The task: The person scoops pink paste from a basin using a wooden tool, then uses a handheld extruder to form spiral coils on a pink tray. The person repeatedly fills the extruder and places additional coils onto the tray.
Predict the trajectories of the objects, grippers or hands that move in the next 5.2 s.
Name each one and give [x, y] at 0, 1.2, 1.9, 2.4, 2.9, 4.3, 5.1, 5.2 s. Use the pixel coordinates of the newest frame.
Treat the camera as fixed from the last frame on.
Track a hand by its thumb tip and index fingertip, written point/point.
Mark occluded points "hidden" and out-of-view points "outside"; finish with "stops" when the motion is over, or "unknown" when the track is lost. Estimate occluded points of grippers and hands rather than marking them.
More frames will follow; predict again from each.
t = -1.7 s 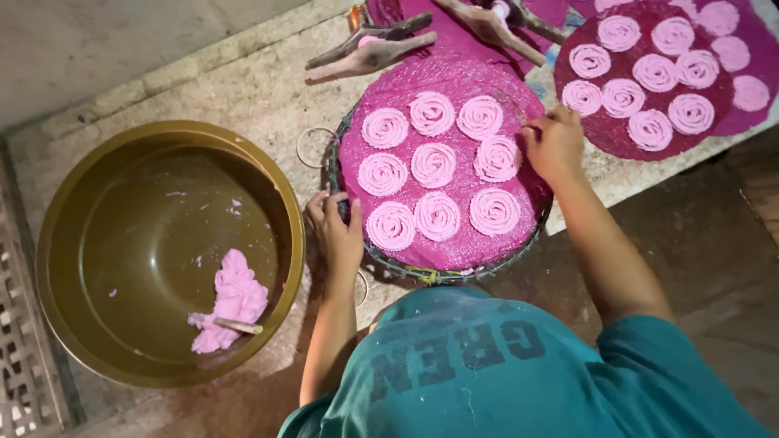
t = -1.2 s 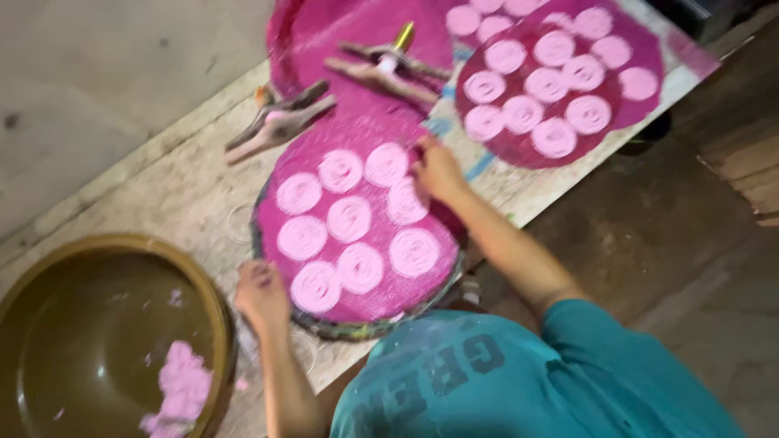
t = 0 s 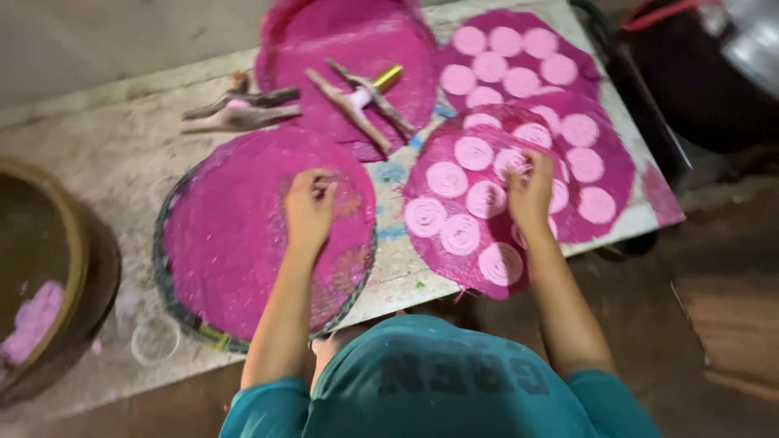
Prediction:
pink mesh sheet with nine coils: [477, 201] [254, 284] stops
wooden extruder with orange barrel: [240, 111] [230, 133] [181, 297] [180, 287] [172, 277] [144, 291] [166, 249] [165, 251]
white plastic ring: [155, 341] [157, 351] [125, 359] stops
left hand: [333, 187]/[327, 176] [133, 356]/[130, 354] [44, 304]/[81, 272] [67, 277]/[90, 281] [54, 273]/[77, 280] [19, 279]/[38, 292] [128, 292]/[138, 258] [156, 281]/[173, 253]
right hand: [510, 173]/[522, 155] [223, 154]/[230, 133] [249, 286]/[266, 316] [190, 290]/[228, 291] [191, 276]/[236, 284] [162, 290]/[208, 298] [183, 256]/[224, 267] [184, 255]/[221, 264]

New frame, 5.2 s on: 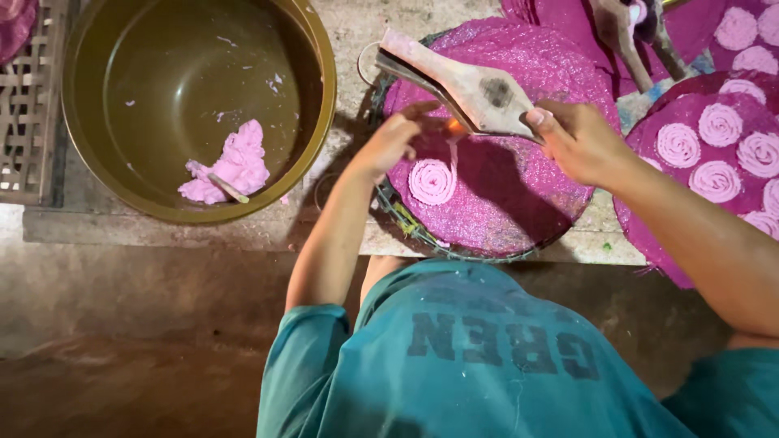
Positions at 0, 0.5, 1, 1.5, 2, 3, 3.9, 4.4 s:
wooden extruder with orange barrel: [482, 99] [522, 78] [581, 124] [612, 136] [518, 329] [241, 153] [78, 123] [85, 121]
lump of pink paste: [234, 164] [234, 164] [234, 164] [234, 164] [234, 164] [234, 164] [234, 164] [205, 164]
single pink paste coil: [431, 181] [431, 181] [431, 181] [431, 181] [431, 181] [428, 165] hidden hidden
left hand: [423, 128]/[439, 106] [421, 144]/[426, 136] [407, 187]/[411, 162] [401, 192]/[408, 172] [510, 340]/[539, 299] [236, 207]/[247, 201] [112, 128]/[55, 90] [113, 124]/[68, 86]
right hand: [534, 111]/[542, 138] [566, 103]/[555, 134] [624, 173]/[571, 189] [636, 197]/[583, 204] [575, 333]/[568, 264] [427, 168]/[450, 117] [219, 113]/[218, 112] [204, 159]/[211, 143]

